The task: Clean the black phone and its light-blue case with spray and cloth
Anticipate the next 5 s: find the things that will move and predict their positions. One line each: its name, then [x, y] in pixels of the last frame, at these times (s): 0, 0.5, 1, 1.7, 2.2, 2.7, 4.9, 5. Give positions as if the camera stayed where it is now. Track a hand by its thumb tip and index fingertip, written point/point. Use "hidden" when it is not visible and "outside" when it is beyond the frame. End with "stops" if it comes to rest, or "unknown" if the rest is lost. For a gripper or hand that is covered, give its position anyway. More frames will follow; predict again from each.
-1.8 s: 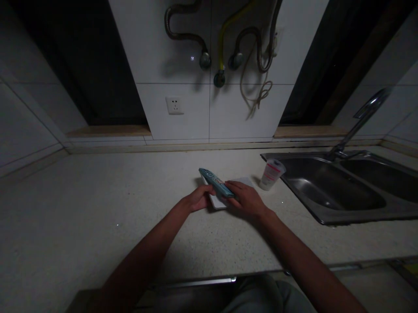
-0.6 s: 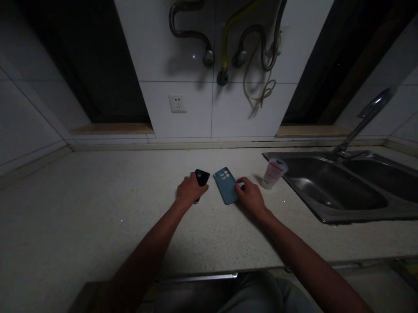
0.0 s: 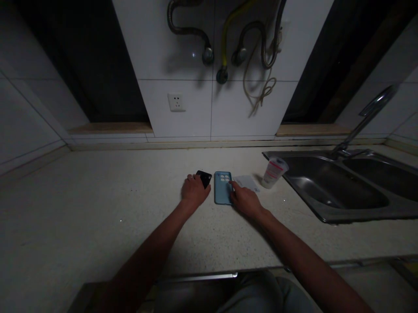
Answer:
black phone: [202, 181] [203, 181] [203, 181] [202, 188] [198, 188] stops
clear bottle with pink label: [274, 172] [274, 172] [274, 172] [274, 172] [270, 172] [257, 170] [256, 177] [262, 175]
left hand: [209, 185]/[197, 179] [208, 185]/[196, 177] [209, 185]/[197, 178] [203, 180]/[194, 179] [209, 179]/[208, 171] [223, 184]/[223, 176] [233, 189]/[234, 177] [234, 191]/[236, 178]
right hand: [232, 193]/[230, 183] [231, 196]/[226, 185] [229, 195]/[225, 190] [281, 169]/[284, 162] [265, 171]/[275, 163] [259, 169]/[260, 168] [268, 168]/[265, 169] [273, 167]/[270, 168]

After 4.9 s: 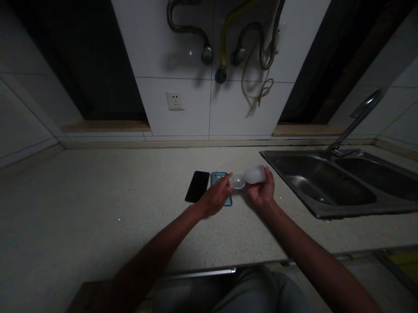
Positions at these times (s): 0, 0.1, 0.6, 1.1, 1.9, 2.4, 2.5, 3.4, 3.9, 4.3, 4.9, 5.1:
clear bottle with pink label: [255, 176] [260, 173] [270, 169] [272, 168] [259, 171] [248, 182] [247, 183] [251, 181] [256, 175] [264, 174] [253, 180] [253, 181]
left hand: [232, 187]/[233, 175] [233, 189]/[235, 177] [250, 189]/[249, 193] unknown
right hand: [266, 167]/[263, 168] [271, 165]/[268, 167] [283, 164]/[277, 165] [286, 164]/[279, 165] [258, 170]/[257, 166] [239, 184]/[239, 178] [237, 185]/[238, 178] [242, 181]/[243, 175] [252, 172]/[253, 170] [264, 168]/[267, 166] [244, 179]/[247, 175] [241, 182]/[244, 177]

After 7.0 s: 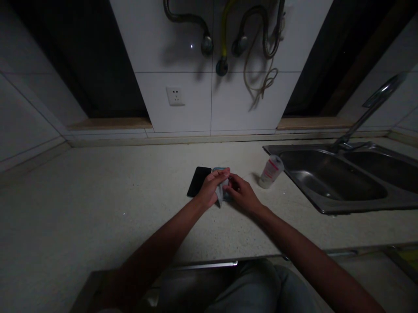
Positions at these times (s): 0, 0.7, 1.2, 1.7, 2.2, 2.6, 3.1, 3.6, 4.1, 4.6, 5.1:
light-blue phone case: [220, 170] [220, 170] [223, 186] [225, 193] [231, 198] [231, 200] [219, 184] [219, 182] [219, 184] [224, 188] [224, 191]
small white cloth: [221, 191] [233, 184] [231, 189] [234, 186] [236, 170] [224, 173] [217, 203] [220, 199] [219, 195] [229, 172] [224, 183]
left hand: [229, 174]/[228, 172] [221, 182]/[220, 180] [218, 187]/[216, 179] [223, 193]/[228, 182] [224, 174]/[237, 181] [221, 174]/[237, 180] [208, 168]/[223, 169] [210, 168]/[225, 170] [212, 167]/[226, 171] [218, 168]/[232, 174] [215, 168]/[231, 171]
right hand: [224, 186]/[223, 175] [234, 177]/[238, 179] [230, 182]/[232, 181] [231, 180]/[233, 178] [238, 178]/[233, 170] [228, 187]/[219, 181] [224, 209]/[216, 209] [226, 205]/[223, 196] [222, 202]/[226, 205] [229, 174]/[231, 177] [216, 170]/[214, 171]

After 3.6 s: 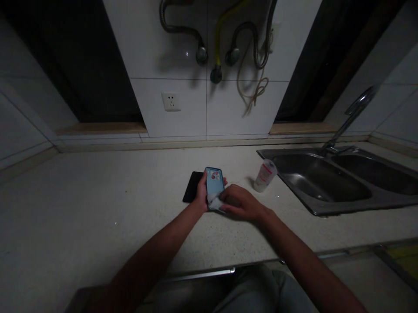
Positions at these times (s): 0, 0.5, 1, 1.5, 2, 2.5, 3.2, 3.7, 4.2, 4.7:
light-blue phone case: [215, 187] [215, 188] [221, 193] [220, 196] [216, 185] [219, 188] [218, 188] [216, 188] [219, 191] [222, 191]
small white cloth: [216, 204] [216, 200] [225, 177] [220, 188] [214, 202] [225, 185] [211, 190] [226, 198] [227, 169] [227, 172]
left hand: [207, 172]/[221, 174] [208, 172]/[222, 176] [214, 173]/[228, 178] [211, 173]/[227, 176] [205, 170]/[225, 172] [209, 171]/[228, 175] [212, 170]/[225, 179] [213, 169]/[218, 178] [218, 178]/[219, 174] [215, 171]/[229, 176]
right hand: [222, 210]/[220, 201] [219, 207]/[222, 210] [226, 179]/[227, 182] [212, 175]/[210, 176] [215, 206]/[217, 211] [227, 186]/[229, 189] [211, 196]/[210, 197] [228, 195]/[230, 199] [230, 171]/[231, 173] [232, 171]/[231, 171]

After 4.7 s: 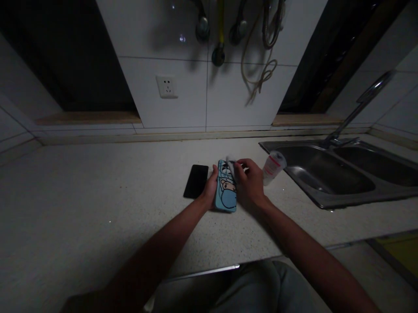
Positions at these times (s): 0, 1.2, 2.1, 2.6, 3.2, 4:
light-blue phone case: [226, 186] [216, 179] [219, 182] [216, 177] [217, 181] [227, 196]
small white cloth: [231, 165] [217, 198] [229, 194] [209, 201] [232, 198] [228, 177]
left hand: [217, 164]/[233, 169] [205, 160]/[221, 164] [211, 162]/[226, 163] [205, 163]/[222, 161] [207, 164]/[224, 163] [225, 171]/[236, 170]
right hand: [237, 164]/[235, 164] [217, 200]/[212, 202] [226, 178]/[219, 175] [215, 205]/[206, 209] [229, 195]/[224, 195] [232, 171]/[226, 166]

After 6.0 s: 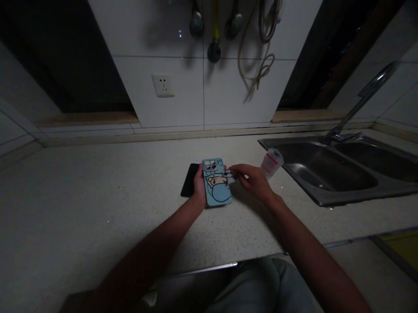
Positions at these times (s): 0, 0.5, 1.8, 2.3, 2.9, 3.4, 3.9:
black phone: [189, 180] [189, 180] [197, 179] [202, 172] [219, 183] stops
light-blue phone case: [217, 183] hidden [239, 197] stops
small white cloth: [230, 176] [243, 186] [234, 188] [237, 188] [236, 174] [241, 166] [232, 152]
right hand: [236, 173]/[228, 170] [234, 168]/[230, 174] [229, 182]/[228, 179] [232, 179]/[232, 179] [232, 169]/[232, 167] [239, 156]/[241, 164] [230, 153]/[225, 145]

